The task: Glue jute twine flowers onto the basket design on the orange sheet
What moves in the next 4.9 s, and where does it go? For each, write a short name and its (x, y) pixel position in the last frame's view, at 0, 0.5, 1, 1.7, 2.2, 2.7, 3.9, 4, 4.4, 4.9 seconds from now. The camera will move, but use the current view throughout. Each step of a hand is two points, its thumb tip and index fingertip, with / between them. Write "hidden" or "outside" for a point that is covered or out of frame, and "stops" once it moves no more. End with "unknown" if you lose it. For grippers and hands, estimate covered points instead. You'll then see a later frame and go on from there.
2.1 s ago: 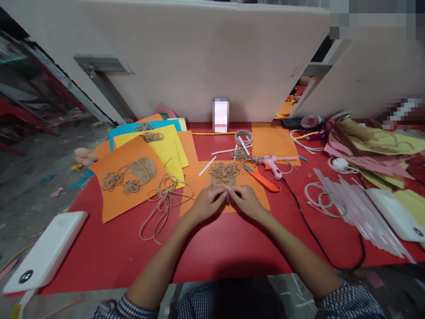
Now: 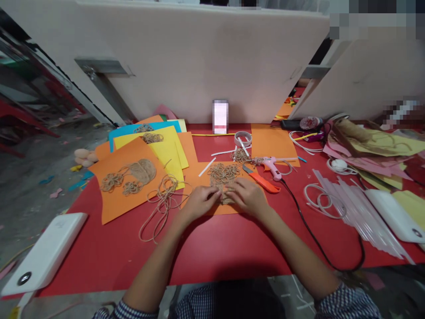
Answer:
orange utility knife: (264, 182) (264, 182) (271, 187) (256, 173) (235, 193) (244, 180) (244, 183) (244, 183) (244, 184) (249, 183)
long looped jute twine: (163, 201) (164, 200) (164, 200) (163, 202) (164, 200) (169, 198) stops
left hand: (222, 192)/(221, 201) (223, 187)/(228, 191) (225, 187)/(219, 196) (225, 192)/(224, 201) (227, 197)/(227, 206) (220, 186)/(215, 199) (221, 186)/(221, 197) (224, 188)/(223, 199) (220, 185)/(226, 182) unknown
right hand: (231, 190)/(229, 187) (228, 186)/(226, 189) (243, 176)/(242, 174) (251, 173)/(253, 168) (226, 194)/(227, 196) (236, 181)/(236, 181) (232, 183)/(233, 184) (232, 183)/(233, 187) (231, 184)/(233, 189) (237, 181)/(237, 184)

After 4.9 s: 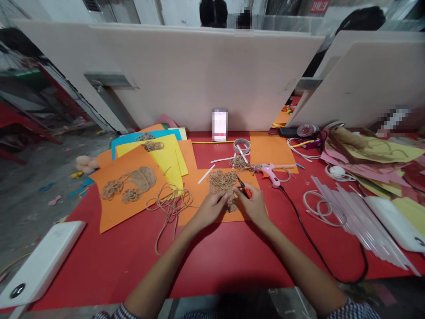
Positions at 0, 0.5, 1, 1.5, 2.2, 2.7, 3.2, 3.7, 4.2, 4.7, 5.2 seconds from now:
orange utility knife: (246, 191) (238, 192) stops
right hand: (235, 188)/(235, 191) (232, 192)/(240, 194) stops

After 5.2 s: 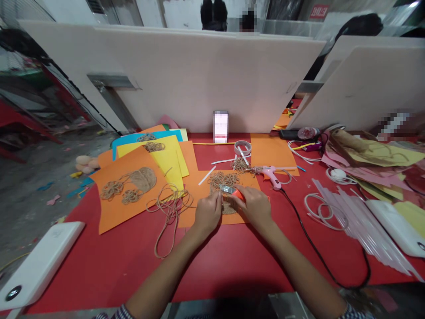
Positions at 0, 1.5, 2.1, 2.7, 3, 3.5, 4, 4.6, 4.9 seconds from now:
orange utility knife: (238, 194) (236, 195) (238, 193) (260, 186) (262, 189) (271, 196) stops
long looped jute twine: (171, 206) (170, 206) (171, 205) (172, 206) (171, 206) (170, 206) (177, 198) (169, 205) (169, 205)
short jute twine piece: hidden hidden hidden hidden hidden (227, 198) (237, 192) (229, 193) (230, 191)
left hand: (220, 195)/(220, 204) (224, 198)/(223, 204) (221, 196)/(221, 204) (224, 197)/(226, 196) (221, 193)/(221, 199) (226, 196)/(225, 211) (174, 176)/(173, 174) (227, 195)/(232, 194) (226, 194)/(229, 203)
right hand: (230, 195)/(236, 187) (229, 197)/(234, 190) (231, 195)/(237, 188) (252, 184)/(261, 183) (257, 186)/(264, 183) (230, 195)/(230, 199) (239, 187)/(239, 192) (232, 192)/(233, 198) (237, 188)/(236, 191)

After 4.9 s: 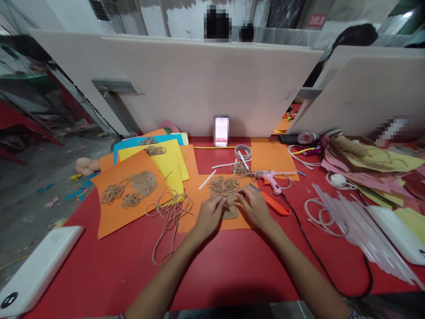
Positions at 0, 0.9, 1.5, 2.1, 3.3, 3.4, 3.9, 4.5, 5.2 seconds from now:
pink hot glue gun: (269, 176) (273, 176) (245, 182) stops
short jute twine piece: (230, 196) (212, 193) (211, 193) hidden (212, 192) stops
left hand: (226, 199)/(230, 208) (214, 189)/(216, 196) (213, 189)/(216, 195) unknown
right hand: (237, 193)/(236, 195) (272, 179)/(280, 177) (246, 192)/(249, 180) (247, 192)/(248, 181) (246, 194)/(247, 183) stops

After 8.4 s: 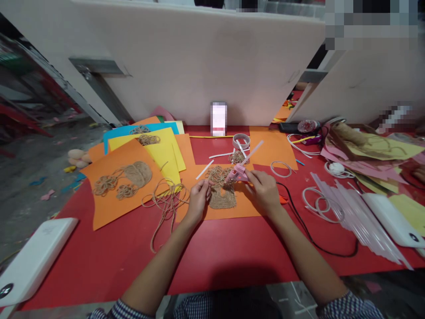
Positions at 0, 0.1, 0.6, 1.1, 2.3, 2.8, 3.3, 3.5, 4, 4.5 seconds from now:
pink hot glue gun: (240, 173) (240, 173) (239, 173) (238, 172) (241, 173) (271, 164) (272, 167) stops
short jute twine piece: (209, 183) (209, 183) (208, 183) (208, 183) (209, 182) (209, 182) (212, 185) (221, 186) (223, 190) (226, 188)
left hand: (211, 180)/(213, 185) (211, 179)/(213, 185) (211, 179)/(213, 185) (211, 179)/(213, 186) (210, 179)/(213, 186) (210, 179)/(213, 185) (214, 181)/(217, 187) (222, 186)/(224, 191) (230, 193)/(233, 199) (227, 192)/(231, 191)
right hand: (245, 182)/(244, 171) (245, 182)/(244, 171) (246, 182)/(243, 171) (243, 183)/(243, 171) (246, 183)/(246, 170) (267, 170)/(273, 166) (265, 169)/(274, 165) (236, 183)/(233, 180) (225, 191)/(226, 194) (231, 187)/(226, 184)

